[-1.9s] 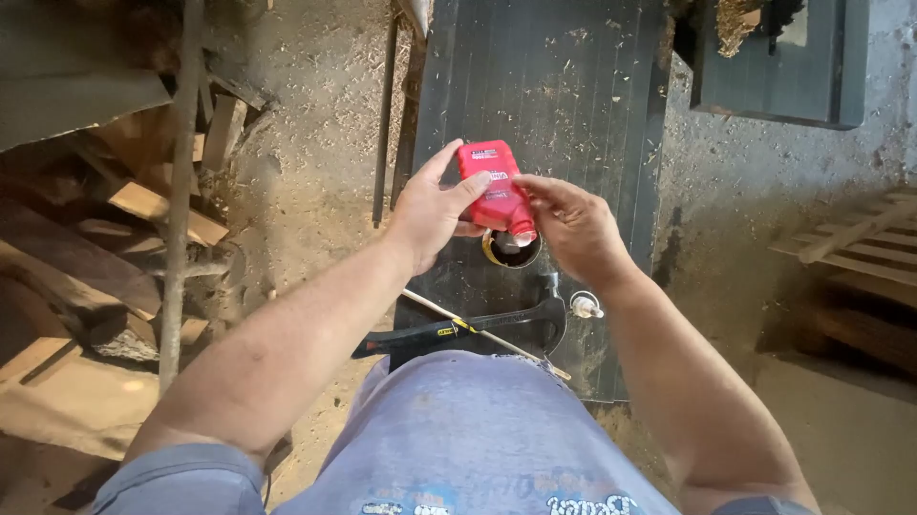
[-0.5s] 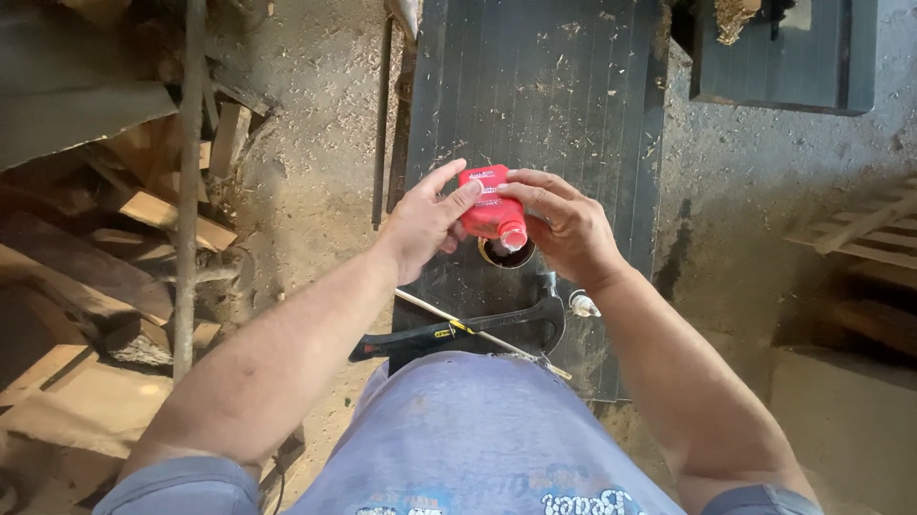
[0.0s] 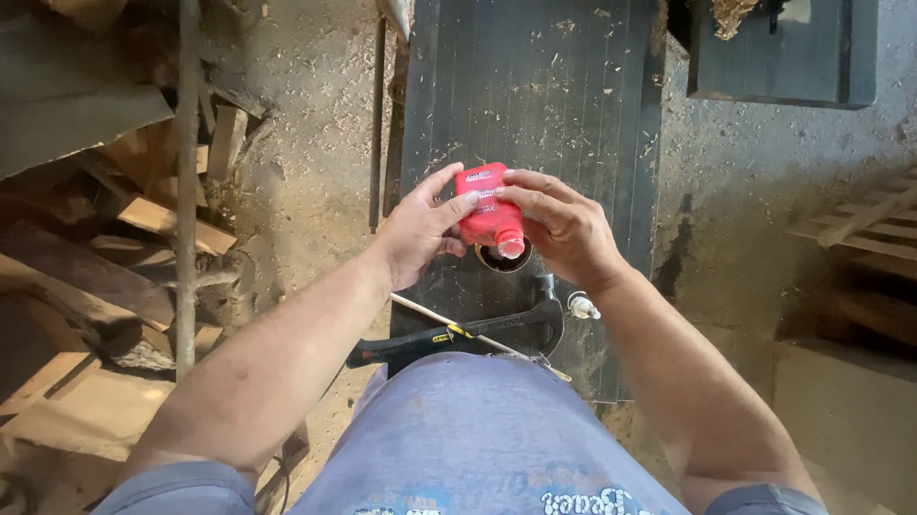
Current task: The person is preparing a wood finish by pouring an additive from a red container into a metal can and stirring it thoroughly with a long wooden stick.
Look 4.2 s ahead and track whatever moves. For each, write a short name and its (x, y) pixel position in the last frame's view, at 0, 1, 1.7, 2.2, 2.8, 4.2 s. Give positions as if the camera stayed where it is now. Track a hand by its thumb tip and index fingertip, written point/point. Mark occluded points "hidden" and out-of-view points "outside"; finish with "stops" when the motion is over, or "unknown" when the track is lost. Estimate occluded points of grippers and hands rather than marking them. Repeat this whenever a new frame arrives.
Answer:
red plastic bottle: (489, 206) (508, 219) (511, 237) (516, 236) (524, 242) (520, 282)
long wooden stick: (467, 332) (467, 332) (450, 329) (447, 329) (398, 344) (374, 339)
black-handled claw hammer: (456, 333) (456, 333) (456, 333) (456, 333) (425, 346) (431, 330)
left hand: (477, 196)/(459, 168) (421, 305)/(433, 301) (399, 306)/(403, 305) (389, 320)/(398, 312) (343, 349)/(340, 354) (286, 358)/(300, 349)
right hand: (510, 216)/(496, 194) (521, 227)/(524, 208) (528, 250)/(530, 229) (534, 249)/(536, 230) (542, 256)/(544, 237) (531, 300)/(536, 283)

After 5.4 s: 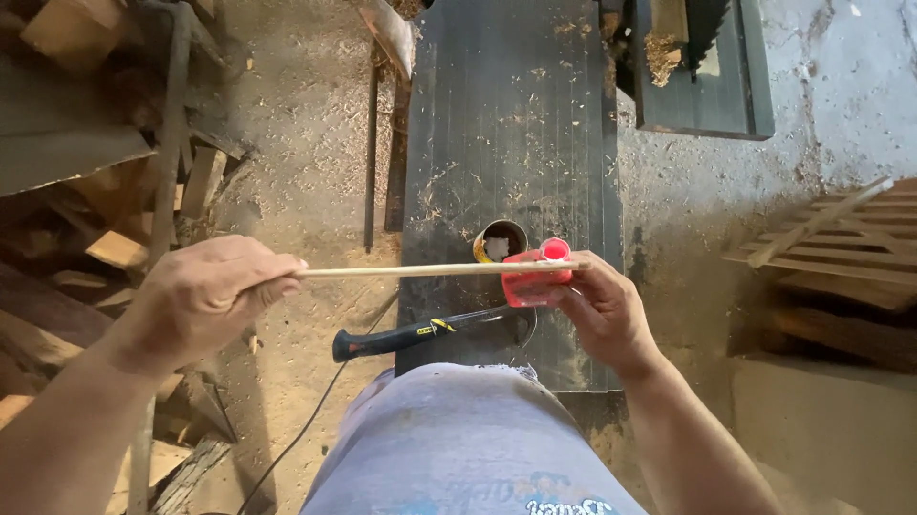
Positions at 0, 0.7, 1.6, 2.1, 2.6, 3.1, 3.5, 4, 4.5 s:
red plastic bottle: (536, 276) (528, 280) (540, 266) (560, 205) stops
long wooden stick: (401, 270) (380, 182) (317, 146) (338, 168) (428, 275) (406, 265) (350, 327) (337, 281) (452, 255)
small yellow metal can: (500, 243) (500, 243) (500, 243) (500, 243) (500, 243) (500, 243) (500, 243) (481, 255) (475, 262)
left hand: (294, 296)/(301, 276) (296, 265)/(313, 270) (342, 208)/(359, 213) (369, 265)/(369, 264) (387, 339)/(398, 329) (381, 333)/(392, 290) (329, 347)/(373, 322) (367, 291)/(388, 276) (488, 252)/(475, 263)
right hand: (552, 282)/(533, 277) (541, 295)/(537, 274) (548, 279)/(544, 263) (567, 223)/(582, 201) (563, 228)/(578, 207) (574, 232)/(592, 206) (536, 282)/(555, 247) (476, 276)/(496, 229) (469, 278)/(483, 225)

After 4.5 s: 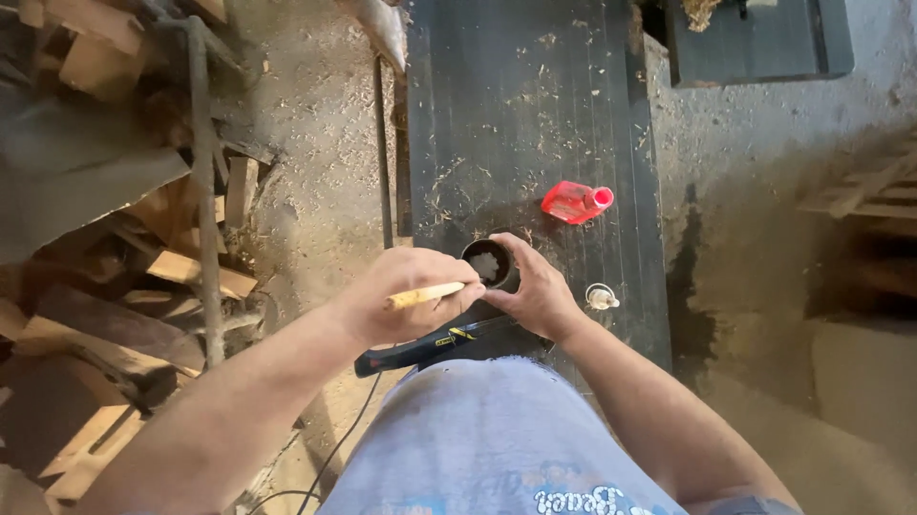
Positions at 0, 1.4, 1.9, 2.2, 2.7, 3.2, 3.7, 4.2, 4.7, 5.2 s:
long wooden stick: (437, 292) (454, 282) (454, 276) (446, 299) (454, 271) (425, 259) (449, 315) (444, 248) (426, 264) (415, 259)
left hand: (477, 285)/(464, 296) (480, 269)/(465, 285) (481, 268)/(460, 282) (473, 271)/(452, 288) (480, 262)/(459, 283) (487, 255)/(468, 278) (479, 283)/(472, 293) (488, 265)/(468, 277) (487, 257)/(470, 285) (475, 266)/(457, 288)

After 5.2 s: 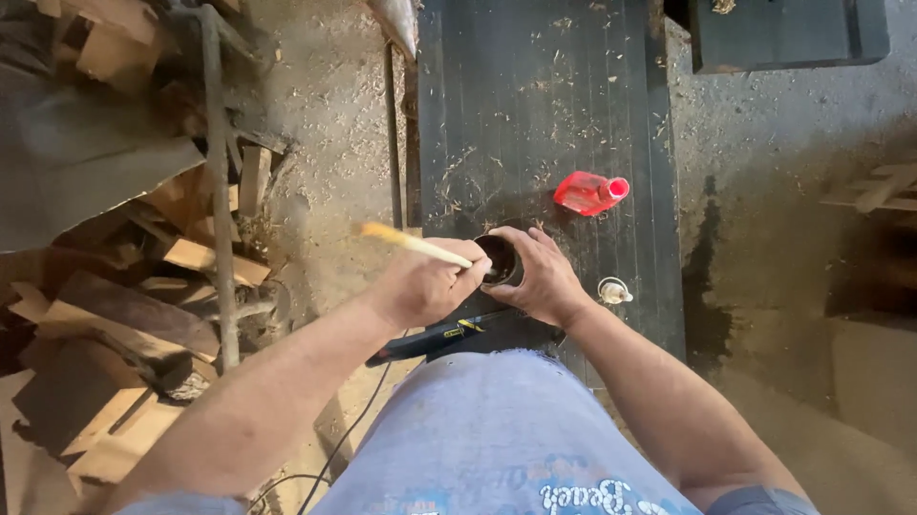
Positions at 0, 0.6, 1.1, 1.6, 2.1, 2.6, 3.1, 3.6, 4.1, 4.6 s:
long wooden stick: (427, 249) (429, 188) (431, 242) (418, 237) (433, 276) (440, 293) (447, 250) (460, 288) (421, 249) (456, 283)
left hand: (489, 258)/(470, 280) (487, 242)/(469, 259) (493, 257)/(475, 278) (489, 256)/(474, 278) (490, 266)/(480, 286) (491, 270)/(478, 286) (488, 267)/(469, 285) (480, 255)/(471, 267) stops

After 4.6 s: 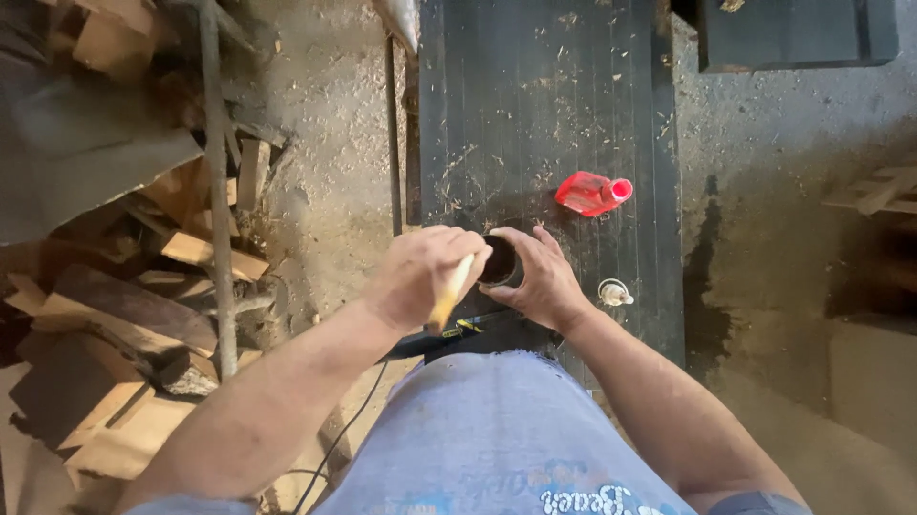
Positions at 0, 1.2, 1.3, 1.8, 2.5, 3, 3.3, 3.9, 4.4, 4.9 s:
long wooden stick: (454, 285) (428, 311) (386, 319) (357, 322) (413, 238) (406, 258) (430, 303) (430, 275) (441, 323) (421, 300)
left hand: (484, 254)/(468, 270) (484, 268)/(476, 282) (474, 266)/(463, 284) (458, 269)/(452, 284) (491, 257)/(471, 275) (487, 259)/(475, 281) (473, 272)/(458, 290) (473, 265)/(457, 287) (476, 269)/(465, 282) (477, 257)/(468, 277)

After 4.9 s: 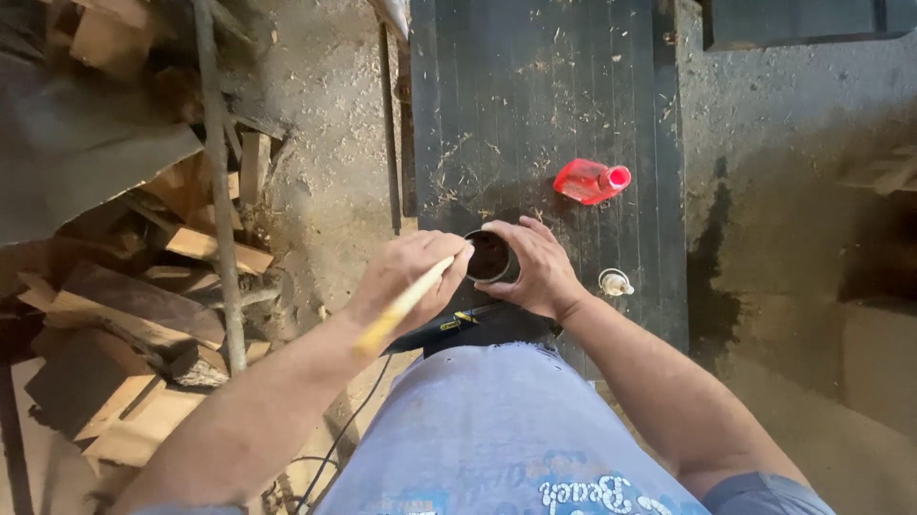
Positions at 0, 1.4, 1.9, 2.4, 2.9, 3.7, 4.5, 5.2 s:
long wooden stick: (413, 295) (449, 249) (411, 286) (400, 280) (401, 274) (426, 171) (419, 292) (391, 270)
left hand: (469, 250)/(460, 270) (489, 259)/(464, 279) (494, 260)/(483, 282) (497, 247)/(478, 273) (486, 244)/(477, 266) (481, 239)/(459, 261) (475, 248)/(462, 272) (482, 249)/(476, 269)

